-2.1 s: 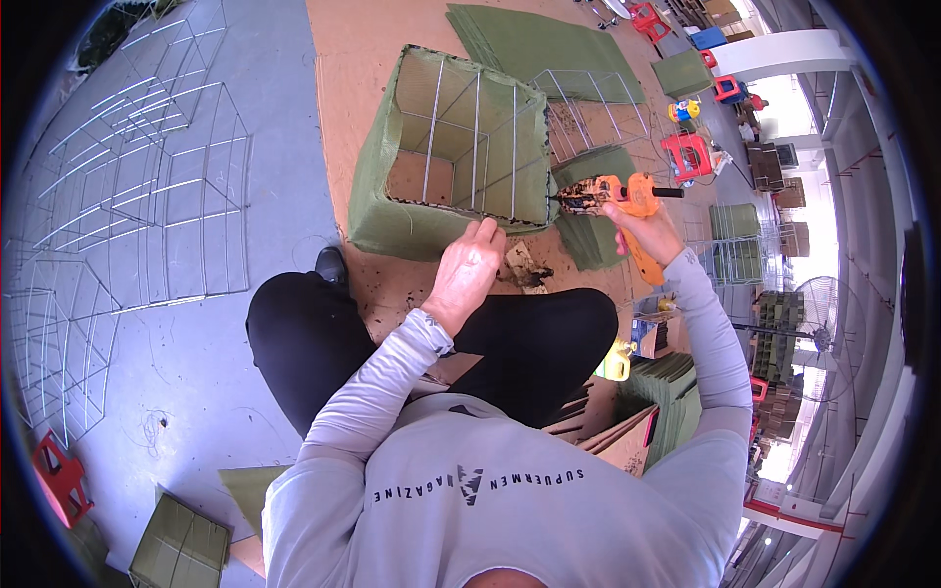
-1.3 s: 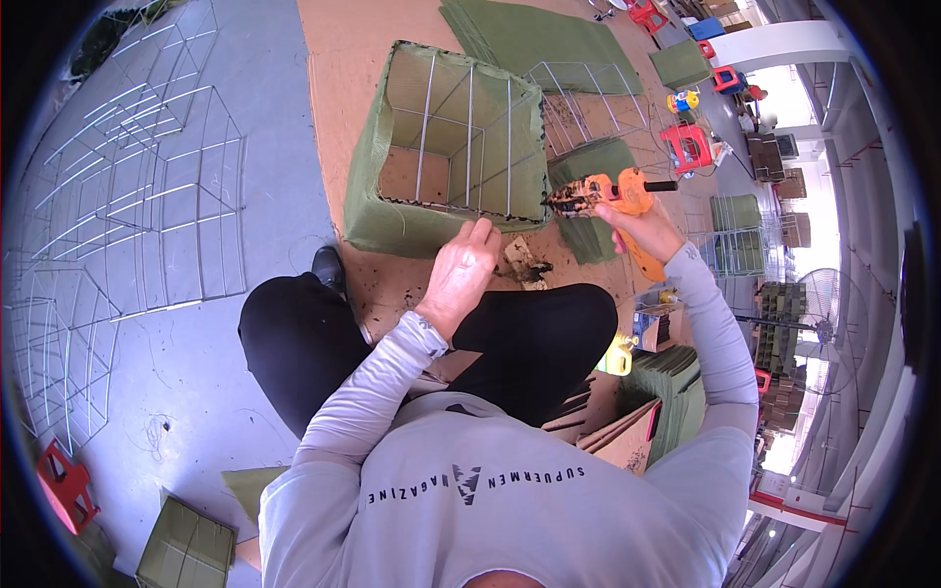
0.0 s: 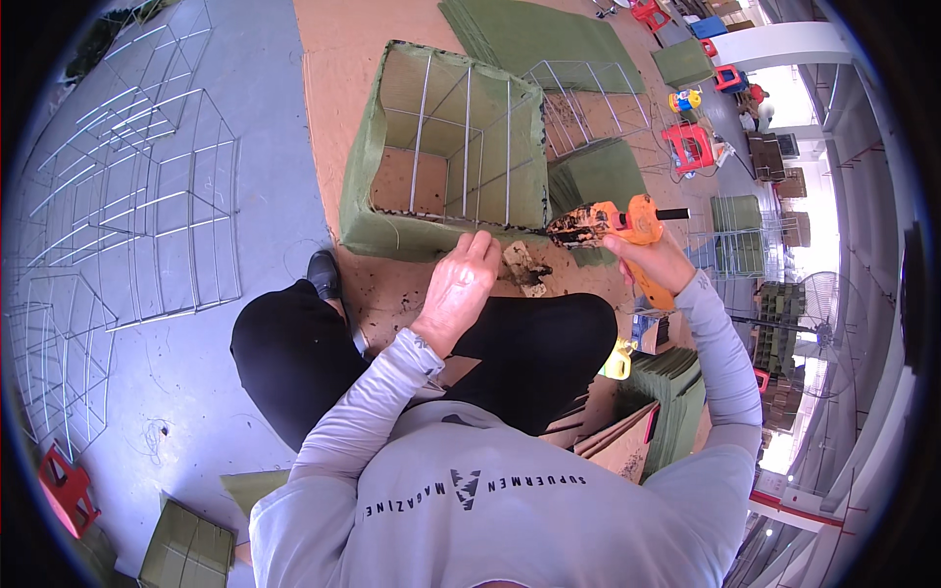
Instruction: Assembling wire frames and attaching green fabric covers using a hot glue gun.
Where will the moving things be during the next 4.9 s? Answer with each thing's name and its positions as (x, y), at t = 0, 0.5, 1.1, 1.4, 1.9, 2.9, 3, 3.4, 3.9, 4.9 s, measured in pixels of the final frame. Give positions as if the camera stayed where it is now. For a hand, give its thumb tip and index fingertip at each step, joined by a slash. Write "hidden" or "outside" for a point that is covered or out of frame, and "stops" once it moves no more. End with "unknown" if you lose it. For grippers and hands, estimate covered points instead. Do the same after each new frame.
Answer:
wire basket with green fabric cover: (447, 151) (447, 153) (456, 151) (473, 157) (522, 164) (452, 156) (448, 156) (452, 147) (462, 153) (464, 156)
orange hot glue gun: (625, 229) (625, 231) (645, 241) (608, 290) (557, 323) (556, 308) (572, 301) (610, 216) (512, 176) (512, 162)
left hand: (480, 273)/(492, 246) (480, 276)/(490, 248) (457, 256)/(473, 227) (439, 255)/(457, 230) (454, 266)/(466, 254) (373, 145)/(361, 126) (368, 136)/(358, 126) (372, 138)/(363, 136) (370, 139)/(363, 133) (375, 140)/(370, 138)
right hand: (607, 241)/(612, 246) (604, 241)/(610, 245) (659, 239)/(632, 242) (627, 285)/(599, 284) (568, 324)/(553, 319) (566, 315)/(553, 304) (575, 307)/(564, 295) (608, 235)/(590, 217) (503, 179)/(483, 170) (498, 166)/(483, 158)

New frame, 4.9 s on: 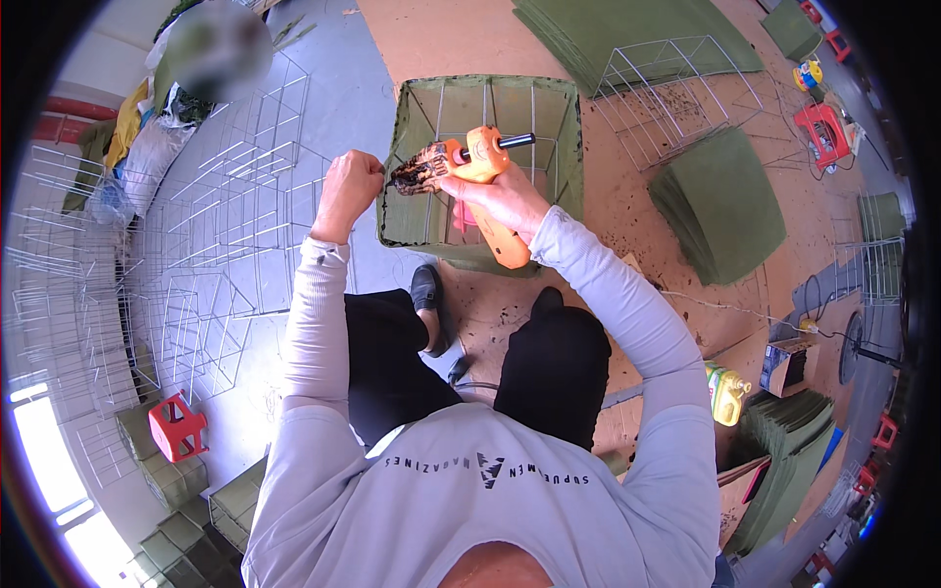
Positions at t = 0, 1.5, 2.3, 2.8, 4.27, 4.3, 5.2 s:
orange hot glue gun: (470, 173) (471, 188) (471, 205) (735, 281) (640, 380) stops
left hand: (373, 175)/(376, 172) (373, 176)/(373, 175) (373, 176)/(378, 177) (378, 176)/(373, 182) (548, 290)/(567, 267) (550, 294)/(570, 271) (557, 258)/(558, 253)
right hand: (443, 183)/(445, 176) (445, 191)/(451, 188) (448, 217)/(454, 210) (737, 289)/(705, 279) (589, 264)/(585, 254) (588, 263)/(585, 254) (580, 259)/(577, 253)

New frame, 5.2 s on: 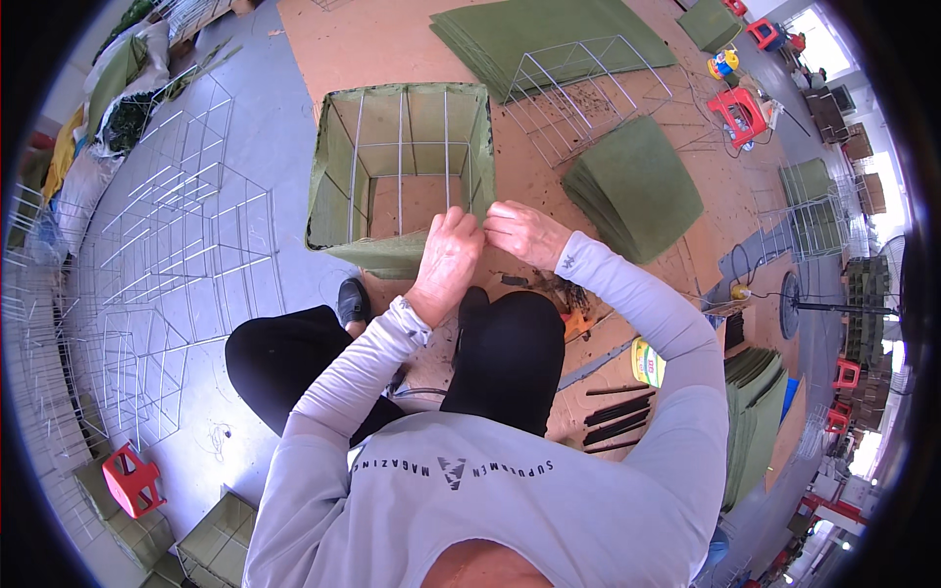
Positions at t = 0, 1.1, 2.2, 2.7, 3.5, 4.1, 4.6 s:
left hand: (476, 248)/(476, 243) (490, 248)/(488, 246) (497, 246)/(489, 247) (468, 261)/(467, 257) (436, 243)/(440, 225) (448, 230)/(445, 228) (457, 224)/(454, 223)
right hand: (499, 246)/(494, 240) (512, 232)/(509, 228) (506, 179)/(503, 174) (487, 240)/(483, 235) (482, 231)/(476, 222) (466, 231)/(472, 226) (487, 173)/(511, 178)

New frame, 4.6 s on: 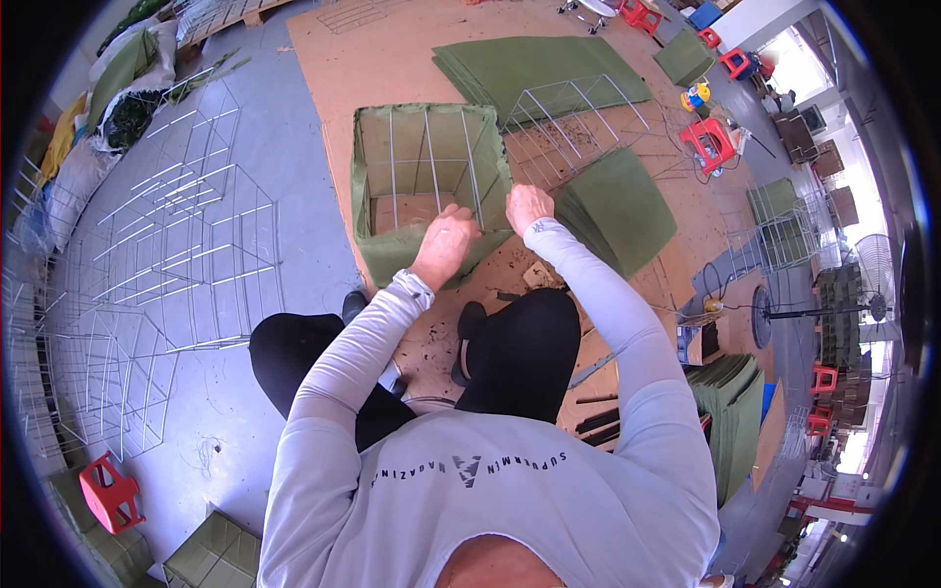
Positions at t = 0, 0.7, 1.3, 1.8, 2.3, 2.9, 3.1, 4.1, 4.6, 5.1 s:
left hand: (474, 236)/(471, 235) (439, 259)/(448, 238) (439, 244)/(437, 240) (413, 251)/(414, 244) (417, 252)/(421, 249) (394, 288)/(410, 266) (399, 278)/(411, 258) (404, 287)/(424, 265) (429, 259)/(430, 252) (391, 226)/(406, 213)
right hand: (497, 193)/(517, 199) (489, 227)/(488, 223) (458, 243)/(465, 239) (452, 245)/(459, 235) (441, 244)/(440, 243) (454, 281)/(438, 263) (447, 273)/(433, 253) (467, 297)/(464, 276) (451, 281)/(458, 277) (437, 278)/(445, 249)

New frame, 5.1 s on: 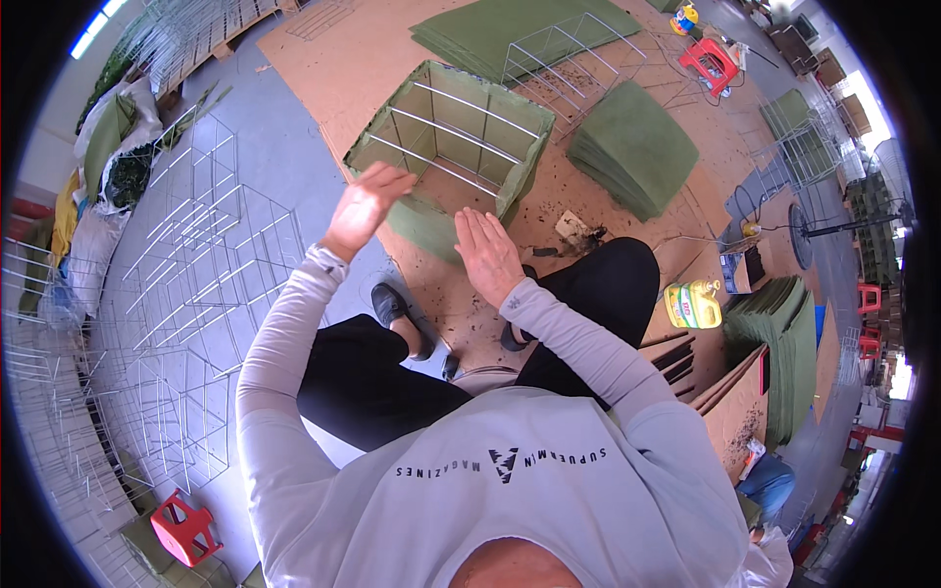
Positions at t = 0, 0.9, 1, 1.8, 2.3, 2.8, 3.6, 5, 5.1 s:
wire basket with green fabric cover: (448, 156) (445, 157) (445, 154) (438, 160) (446, 158) (443, 162) (490, 139) (403, 181) (418, 178)
left hand: (400, 205)/(412, 189) (419, 215)/(422, 212) (405, 202)/(414, 196) (405, 208)/(407, 196) (402, 201)/(404, 195) (392, 195)/(397, 189) (438, 235)/(439, 241) (463, 176)/(450, 182) (485, 184)/(473, 190)
right hand: (460, 246)/(460, 214) (435, 226)/(443, 224) (436, 223)/(442, 222) (424, 225)/(453, 208) (412, 201)/(428, 199) (409, 200)/(423, 199) (547, 85)/(559, 90) (507, 217)/(500, 225) (518, 190)/(502, 198)

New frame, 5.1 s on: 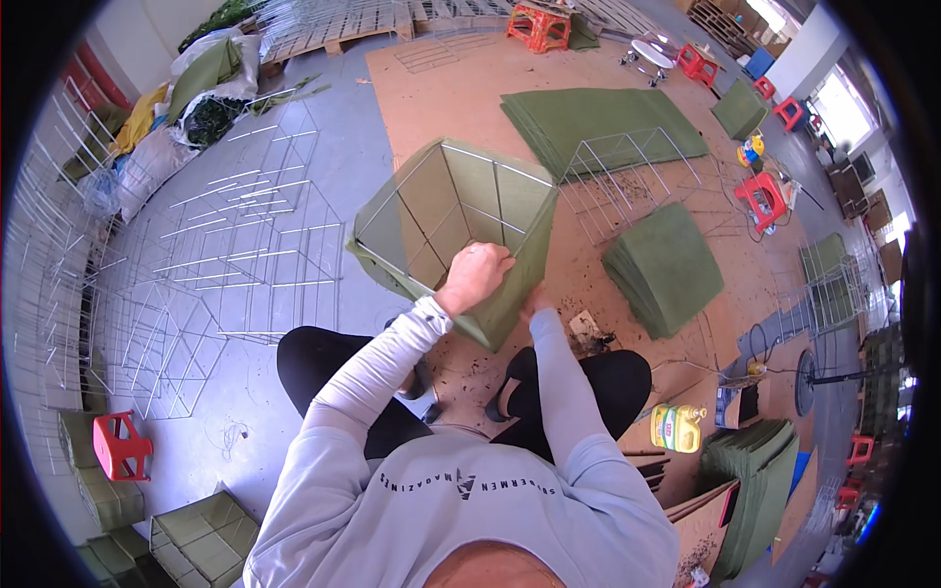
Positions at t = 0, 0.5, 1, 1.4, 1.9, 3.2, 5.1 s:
wire basket with green fabric cover: (459, 238) (477, 254) (483, 260) (477, 260) (480, 259) (530, 235) (502, 238)
left hand: (512, 261)/(500, 263) (540, 316)/(527, 316) (387, 254)/(382, 253) (386, 250)/(383, 253) (389, 245)/(379, 244) (494, 306)/(492, 300) (519, 317)/(516, 309)
right hand: (544, 277)/(528, 279) (563, 226)/(570, 219) (567, 225)/(573, 224) (563, 226)/(565, 228) (577, 245)/(582, 246) (611, 233)/(617, 238) (528, 316)/(533, 310)

